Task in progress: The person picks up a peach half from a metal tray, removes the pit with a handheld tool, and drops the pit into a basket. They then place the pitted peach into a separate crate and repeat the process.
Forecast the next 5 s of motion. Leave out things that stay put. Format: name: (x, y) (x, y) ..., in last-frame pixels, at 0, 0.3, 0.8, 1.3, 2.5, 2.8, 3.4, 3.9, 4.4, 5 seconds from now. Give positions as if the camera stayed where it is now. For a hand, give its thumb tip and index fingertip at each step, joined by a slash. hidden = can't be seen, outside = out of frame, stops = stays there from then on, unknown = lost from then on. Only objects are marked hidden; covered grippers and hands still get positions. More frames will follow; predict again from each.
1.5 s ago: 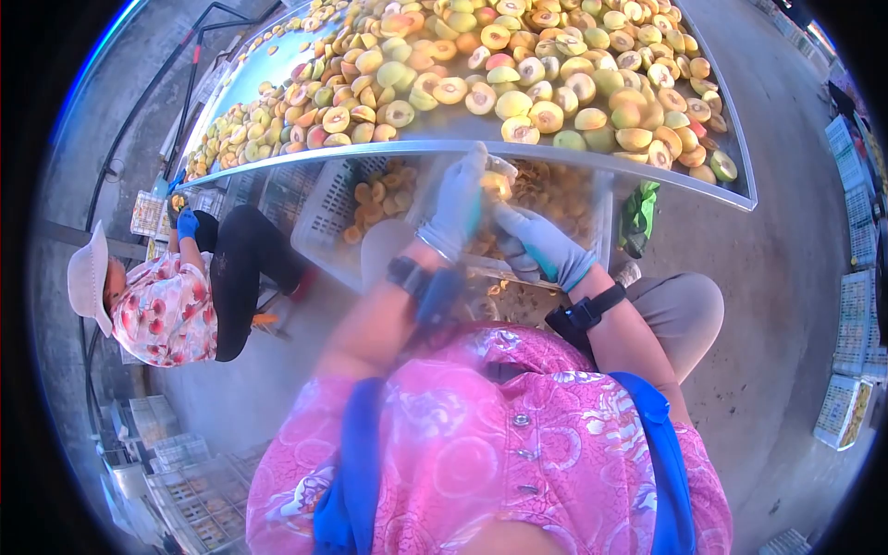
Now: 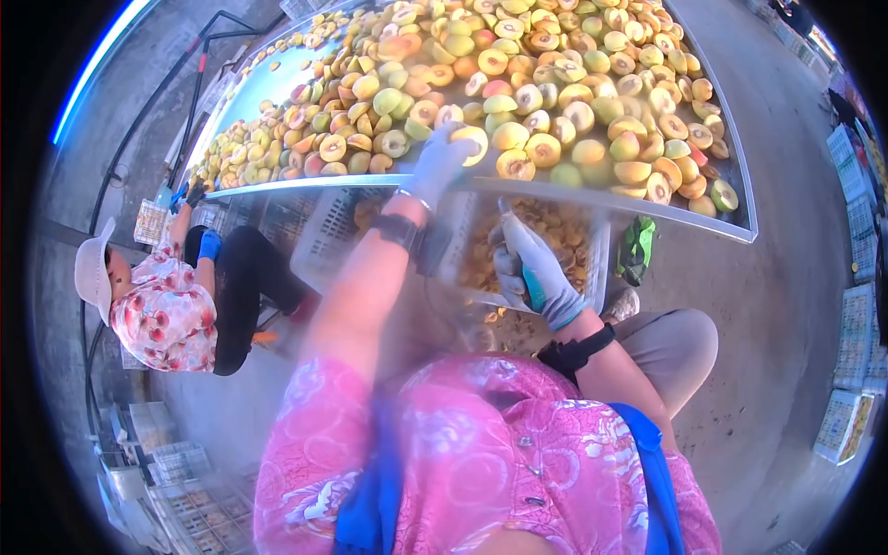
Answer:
small metal pitting tool: (504, 208) (501, 211) (506, 217) (498, 225) (493, 228) (486, 240) (470, 264) (494, 256) (539, 222) (531, 209)
yellow peach half: (469, 144) (485, 181) (496, 205) (496, 210) (489, 215) (488, 224) (476, 246) (407, 213) hidden hidden
yellow peach half: (515, 165) (515, 165) (515, 165) (515, 165) (515, 165) (515, 165) (515, 165) (515, 165) (517, 164) (504, 191)
left hand: (473, 145)/(471, 133) (457, 156)/(491, 158) (490, 186)/(510, 186) (476, 178)/(505, 195) (455, 185)/(494, 193) (459, 183)/(504, 206) (467, 199)/(488, 231) (377, 187)/(405, 191) (519, 169)/(480, 128) (489, 168)/(517, 172)
right hand: (513, 219)/(494, 241) (504, 223)/(491, 237) (508, 228)/(492, 242) (499, 238)/(485, 253) (498, 240)/(477, 250) (494, 249)/(473, 263) (481, 263)/(478, 293) (512, 253)/(499, 282) (550, 225)/(531, 241) (534, 223)/(520, 237)

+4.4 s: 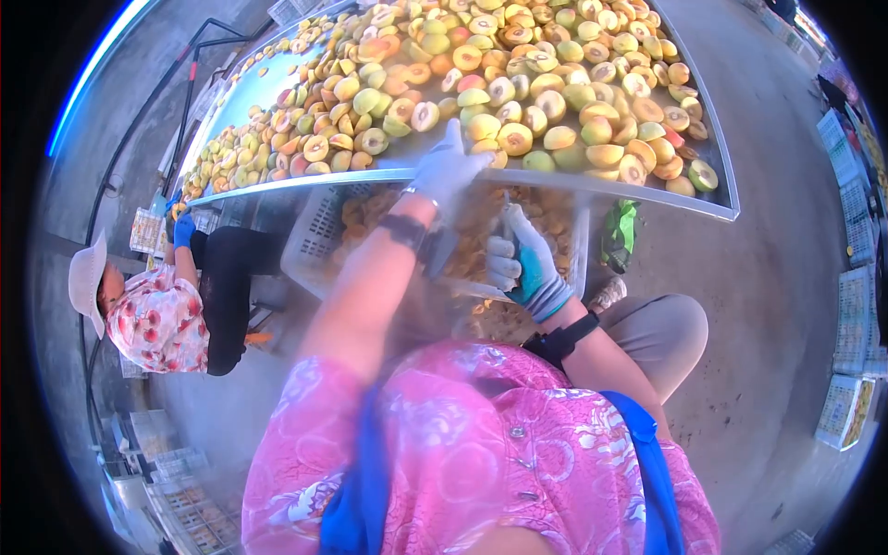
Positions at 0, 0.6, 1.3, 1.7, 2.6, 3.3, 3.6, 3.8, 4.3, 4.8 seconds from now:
small metal pitting tool: (506, 205) (497, 192) (484, 200) (469, 210) (470, 218) (452, 245) (468, 230) (488, 214) (491, 211) (478, 200)
yellow peach half: (487, 153) (466, 176) (464, 199) (457, 195) (467, 209) (453, 230) (388, 209) hidden hidden hidden
yellow peach half: (483, 128) (483, 128) (483, 128) (483, 128) (483, 128) (483, 128) (483, 128) (483, 128) (478, 131) (469, 185)
left hand: (489, 157)/(452, 121) (454, 154)/(482, 157) (454, 179)/(479, 177) (449, 167)/(470, 167) (448, 169)/(481, 188) (445, 180)/(476, 220) (369, 174)/(396, 175) (384, 160)/(379, 149) (485, 126)/(478, 111) (448, 165)/(476, 164)
right hand: (519, 208)/(499, 224) (499, 205)/(488, 220) (487, 212)/(475, 222) (473, 225)/(463, 234) (473, 234)/(459, 250) (470, 246)/(456, 270) (489, 231)/(474, 256) (504, 215)/(484, 234) (497, 206)/(482, 233) (481, 209)/(472, 223)

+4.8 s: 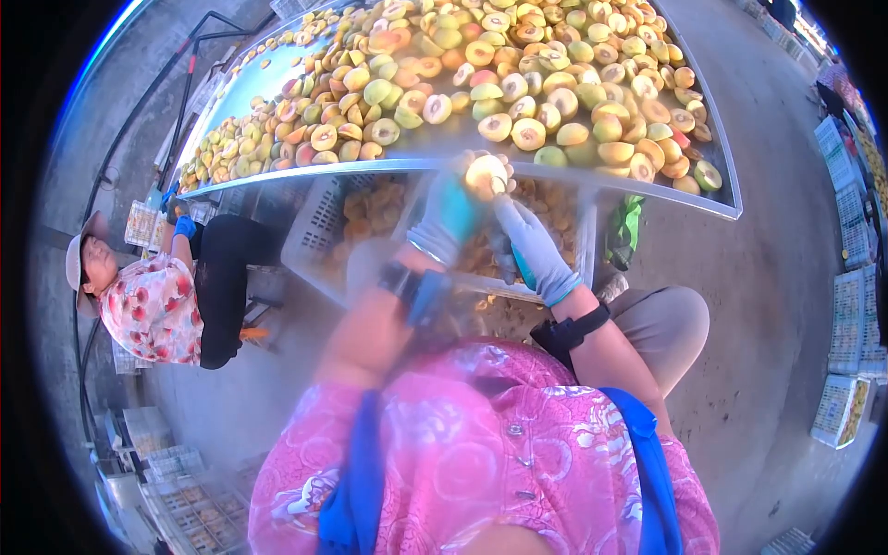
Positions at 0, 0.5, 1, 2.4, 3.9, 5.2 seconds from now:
small metal pitting tool: (498, 190) (491, 198) (483, 223) (513, 193) (451, 226) hidden
yellow peach half: (486, 176) (487, 186) (484, 200) hidden hidden hidden
yellow peach half: (495, 126) (495, 126) (495, 126) (504, 131) (452, 207) hidden
left hand: (468, 155)/(494, 155) (479, 161)/(502, 165) (464, 150)/(501, 188) (508, 133)/(489, 113) (421, 195)/(445, 187) (361, 181)/(361, 159)
right hand: (502, 199)/(491, 213) (497, 211)/(482, 224) (496, 222)/(481, 249) (522, 196)/(504, 212) (449, 236)/(445, 247) (493, 217)/(483, 240)

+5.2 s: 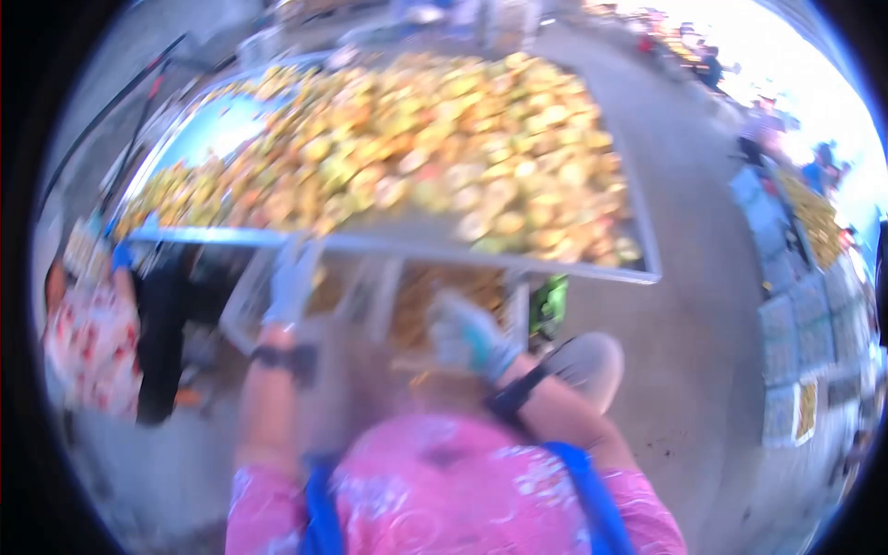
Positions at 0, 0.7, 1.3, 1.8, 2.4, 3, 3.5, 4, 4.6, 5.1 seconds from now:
small metal pitting tool: hidden hidden hidden (421, 280) (416, 291) (413, 289) (411, 298) (410, 300) (408, 307) (407, 312)
yellow peach half: (390, 191) (393, 207) (396, 225) (415, 259) (415, 272) (407, 275) (408, 282) (410, 280) (414, 281) (412, 299)
left hand: (319, 256)/(321, 234) (397, 214)/(395, 192) (385, 221)/(396, 214) (386, 248)/(412, 242) (391, 267)/(412, 258) (379, 262)/(407, 258) (380, 261)/(406, 264) (384, 262)/(404, 264) (385, 255)/(410, 261) (385, 255)/(413, 284)
right hand: (445, 298)/(436, 318) (419, 297)/(405, 315) (444, 311)/(434, 319) (424, 288)/(417, 302) (418, 303)/(412, 309) (415, 296)/(408, 300) (414, 304)/(405, 311) (411, 304)/(401, 318) (410, 305)/(400, 326) (413, 313)/(414, 344)

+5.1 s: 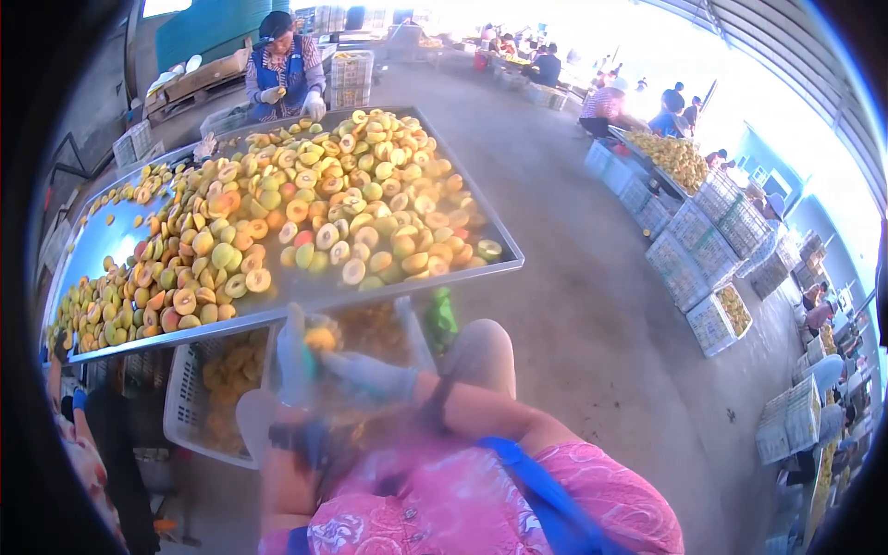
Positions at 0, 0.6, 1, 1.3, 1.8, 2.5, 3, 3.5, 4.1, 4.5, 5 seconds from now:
small metal pitting tool: (320, 354) (337, 346) (348, 341) (355, 337) (350, 321) (344, 319) (338, 312) (336, 322) (338, 342) (337, 343) (340, 316)
yellow peach half: (320, 339) (332, 349) (325, 344) (264, 332) hidden hidden hidden hidden hidden hidden hidden
yellow-green peach half: (316, 261) (316, 261) (316, 261) (316, 261) (319, 259) (317, 289) (331, 309) (331, 312) (338, 327) (321, 329) hidden
left hand: (289, 307)/(317, 325) (313, 314)/(336, 343) (299, 313)/(318, 337) (245, 310)/(257, 307) (319, 254)/(303, 241) (319, 286)/(318, 275) (311, 298)/(329, 294) (307, 290)/(335, 296) (318, 294)/(346, 324) (288, 301)/(319, 310) (260, 277)/(242, 273)
right hand: (325, 352)/(335, 380) (331, 370)/(329, 387) (332, 363)/(343, 383) (358, 334)/(353, 351) (354, 322)/(354, 341) (344, 321)/(340, 332) (344, 323)/(340, 336) (343, 330)/(336, 344) (343, 340)/(345, 361) (348, 337)/(348, 356) (352, 318)/(342, 335)

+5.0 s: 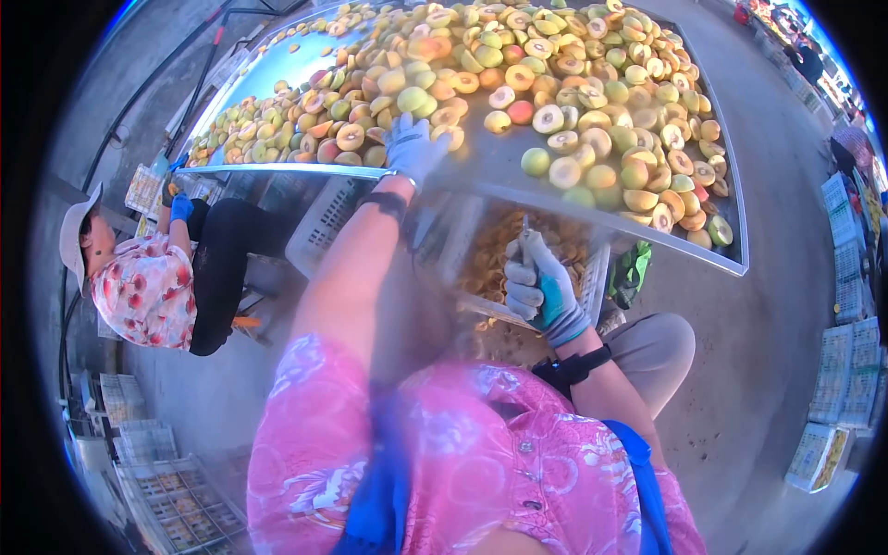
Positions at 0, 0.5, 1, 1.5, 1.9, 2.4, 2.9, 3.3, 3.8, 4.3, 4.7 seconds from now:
small metal pitting tool: (526, 228) (523, 225) (531, 225) (524, 236) (517, 244) (536, 232) (515, 244) (513, 254) (511, 246) (506, 267) (494, 267)
yellow peach half: (448, 137) (486, 154) (514, 215) (519, 223) (518, 233) (521, 223) (512, 232) (512, 243) (513, 228) (510, 251) (494, 254)
left hand: (448, 137)/(428, 125) (490, 152)/(488, 141) (495, 189)/(522, 193) (501, 197)/(526, 204) (494, 197)/(523, 215) (496, 201)/(527, 198) (489, 199)/(528, 211) (506, 203)/(530, 235) (491, 211)/(516, 210) (502, 201)/(528, 248) (477, 199)/(515, 240)
right hand: (539, 236)/(516, 251) (528, 235)/(510, 252) (534, 240)/(519, 240) (523, 251)/(509, 250) (520, 257)/(505, 272) (536, 249)/(519, 254) (518, 258)/(510, 251) (512, 270)/(514, 265) (510, 253)/(491, 269) (512, 270)/(503, 291) (512, 271)/(499, 300)

